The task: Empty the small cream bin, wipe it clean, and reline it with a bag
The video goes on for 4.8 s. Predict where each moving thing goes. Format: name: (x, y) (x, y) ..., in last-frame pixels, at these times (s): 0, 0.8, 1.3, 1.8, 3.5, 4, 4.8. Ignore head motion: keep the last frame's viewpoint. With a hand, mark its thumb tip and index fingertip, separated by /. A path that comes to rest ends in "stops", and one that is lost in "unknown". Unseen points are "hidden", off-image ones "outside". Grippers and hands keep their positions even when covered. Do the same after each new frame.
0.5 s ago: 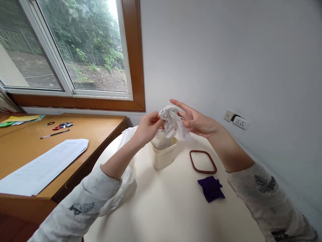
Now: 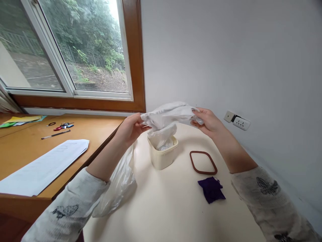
white plastic bin liner: (169, 119) (186, 133) (179, 127) (166, 143) (163, 160) (163, 155) (167, 162)
left hand: (145, 120)/(143, 121) (175, 159)/(172, 133) (144, 120)/(144, 118) (145, 112)/(142, 113) unknown
right hand: (191, 113)/(191, 115) (197, 122)/(200, 120) (227, 132)/(225, 123) (212, 169)/(207, 168) (185, 146)/(182, 149) (179, 139)/(179, 145) (181, 143)/(188, 130)

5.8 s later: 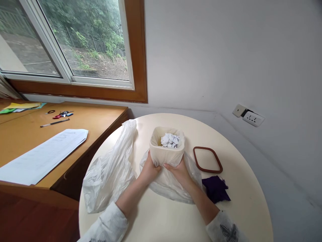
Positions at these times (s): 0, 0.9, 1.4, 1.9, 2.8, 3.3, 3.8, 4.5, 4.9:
white plastic bin liner: (168, 171) (171, 178) (169, 182) (170, 185) (170, 184) (170, 183) (172, 182) (168, 181) (169, 181)
small cream bin: (167, 149) (166, 155) (166, 158) (170, 160) (170, 159) stops
left hand: (159, 166)/(157, 149) (144, 154)/(140, 146) (159, 163)/(150, 144) (167, 175)/(155, 148) unknown
right hand: (165, 164)/(178, 145) (196, 171)/(194, 166) (181, 156)/(178, 147) (173, 173)/(177, 156) unknown

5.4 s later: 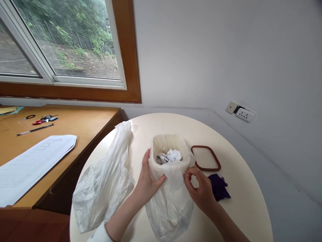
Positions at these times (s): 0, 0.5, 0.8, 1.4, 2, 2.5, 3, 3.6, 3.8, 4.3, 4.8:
brown bin rim ring: (206, 158) (206, 158) (206, 158) (206, 158) (206, 136) (191, 116) (171, 137) (172, 144) (173, 145) stops
left hand: (164, 174)/(147, 150) (166, 175)/(152, 151) (165, 177)/(158, 156) (165, 176)/(163, 160) (168, 176)/(158, 153) (147, 132)/(151, 133) (157, 133)/(158, 123) (157, 138)/(163, 138) (158, 139)/(163, 140) (158, 141)/(160, 141) (159, 142)/(161, 142)
right hand: (188, 176)/(186, 176) (201, 168)/(200, 166) (169, 167)/(164, 158) (212, 161)/(204, 158) (212, 140)/(209, 141) (201, 127)/(196, 124) (166, 155)/(162, 155) (183, 142)/(183, 130) (186, 143)/(184, 132) (190, 145)/(180, 139) (191, 142)/(185, 146)

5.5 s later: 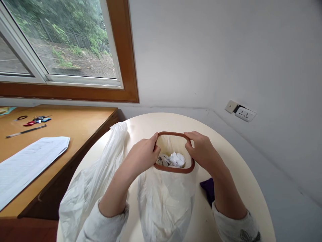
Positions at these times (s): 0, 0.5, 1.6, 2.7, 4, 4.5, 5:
white plastic bin liner: (167, 192) (167, 192) (167, 192) (167, 192) (156, 205) (157, 189) (156, 181)
small cream bin: (173, 163) (173, 163) (172, 165) (171, 166) (162, 171) (163, 160) (162, 156)
brown bin rim ring: (174, 152) (173, 152) (174, 155) (171, 155) (152, 166) (154, 152) (155, 146)
left hand: (156, 146)/(161, 135) (155, 148)/(161, 136) (158, 150)/(160, 136) (164, 145)/(160, 136) (136, 135)/(132, 136) (134, 135)/(130, 136) (132, 135)/(127, 138)
right hand: (191, 142)/(182, 138) (190, 142)/(182, 140) (190, 144)/(180, 140) (170, 151)/(173, 137) (177, 175)/(173, 172) (174, 162)/(173, 159) (175, 157)/(174, 155)

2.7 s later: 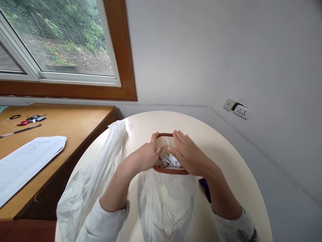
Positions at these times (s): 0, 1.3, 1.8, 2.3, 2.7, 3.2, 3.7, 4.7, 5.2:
white plastic bin liner: (167, 195) (158, 203) (159, 185) (160, 177) (168, 162) (182, 143) (187, 138) (183, 138) (161, 137)
small cream bin: (171, 164) (166, 165) (167, 156) (167, 151) (174, 141) (186, 131) (191, 128) (185, 127) (163, 125)
brown bin rim ring: (171, 153) (169, 152) (169, 143) (169, 138) (176, 129) (189, 118) (193, 115) (187, 114) (164, 112)
left hand: (163, 143)/(159, 134) (134, 133)/(131, 135) (132, 134)/(128, 135) (131, 134)/(125, 137) (133, 132)/(122, 139) (134, 130)/(126, 136) (132, 129)/(130, 132) (132, 133)/(126, 137) (129, 127)/(124, 130)
right hand: (170, 150)/(172, 135) (176, 173)/(173, 171) (174, 161)/(172, 157) (174, 155)/(173, 154) (181, 141)/(181, 141) (194, 127)/(194, 127) (199, 123)/(200, 123) (191, 122)/(192, 121) (166, 121)/(168, 119)

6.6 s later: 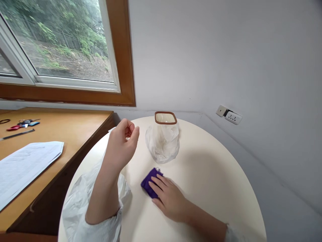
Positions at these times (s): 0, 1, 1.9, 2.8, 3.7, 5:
purple cloth: (152, 183) hidden (142, 157) stops
left hand: (138, 128)/(134, 135) (158, 161)/(153, 170) (163, 201)/(162, 178) unknown
right hand: (154, 200)/(149, 183) (161, 186)/(165, 195) (184, 195)/(178, 178) unknown

